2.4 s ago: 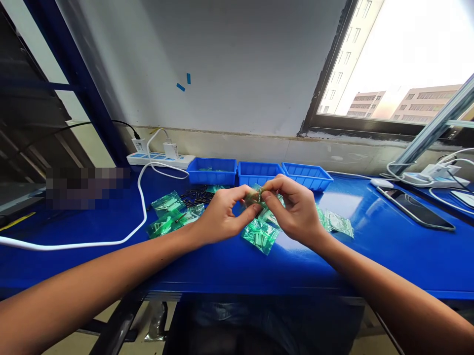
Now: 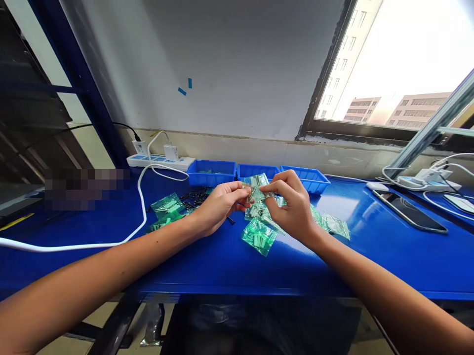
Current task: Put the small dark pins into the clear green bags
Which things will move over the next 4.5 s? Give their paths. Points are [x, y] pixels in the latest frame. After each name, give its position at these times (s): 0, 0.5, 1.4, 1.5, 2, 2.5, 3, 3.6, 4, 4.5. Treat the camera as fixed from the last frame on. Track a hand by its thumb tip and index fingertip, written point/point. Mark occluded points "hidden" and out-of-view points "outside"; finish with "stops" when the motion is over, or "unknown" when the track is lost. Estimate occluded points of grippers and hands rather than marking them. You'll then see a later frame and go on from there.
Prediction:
clear green zip bag: [256, 188] [254, 185] [254, 188] [253, 192] [257, 187] [253, 187] [258, 187] [222, 165] [218, 168] [214, 172]
left hand: [255, 189]/[253, 195] [252, 192]/[247, 181] [249, 193]/[246, 180] [248, 190]/[245, 180] [248, 186]/[250, 185] [249, 196]/[253, 178] [249, 196]/[251, 198] [214, 161]/[217, 158] [238, 192]/[240, 179] [247, 221]/[254, 209]
right hand: [271, 195]/[261, 195] [261, 192]/[263, 181] [258, 195]/[262, 187] [263, 194]/[266, 195] [270, 192]/[267, 203] [262, 188]/[258, 186] [269, 184]/[266, 192] [261, 187]/[262, 179] [256, 196]/[254, 186] [258, 216]/[253, 205]

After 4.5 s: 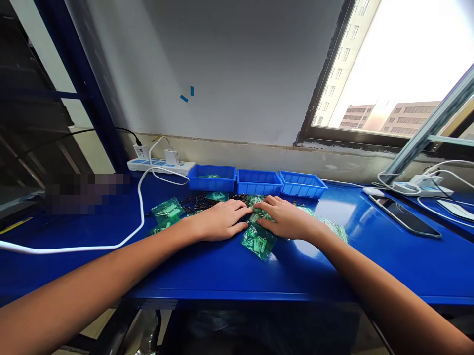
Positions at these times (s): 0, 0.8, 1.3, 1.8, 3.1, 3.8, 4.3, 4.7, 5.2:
left hand: [246, 226]/[253, 214] [235, 209]/[235, 214] [247, 205]/[251, 206] [247, 209]/[246, 209] [244, 207]/[242, 210] [246, 210]/[243, 216] [246, 212]/[244, 216] stops
right hand: [257, 221]/[252, 210] [253, 220]/[248, 207] [256, 208]/[253, 211] [255, 207]/[255, 213] [256, 210]/[254, 210] stops

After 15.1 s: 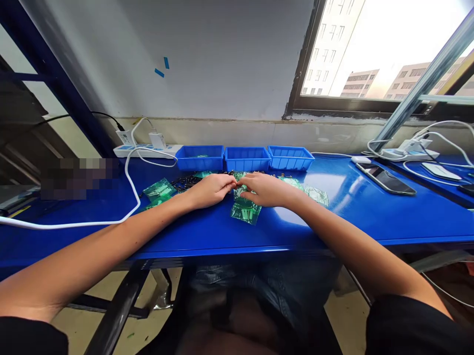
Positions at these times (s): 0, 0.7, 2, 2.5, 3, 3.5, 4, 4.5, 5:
left hand: [235, 186]/[235, 193] [236, 187]/[234, 195] [237, 188]/[238, 186] [236, 186]/[230, 195] [238, 192]/[230, 201] [240, 184]/[234, 197] [235, 184]/[229, 194] [237, 184]/[234, 194] [238, 182]/[229, 193]
right hand: [240, 196]/[240, 191] [243, 196]/[239, 192] [243, 183]/[244, 185] [242, 185]/[241, 179] [241, 191]/[242, 190] [242, 193]/[245, 196] [239, 192]/[234, 184] [240, 190]/[238, 189] [239, 189]/[241, 191]

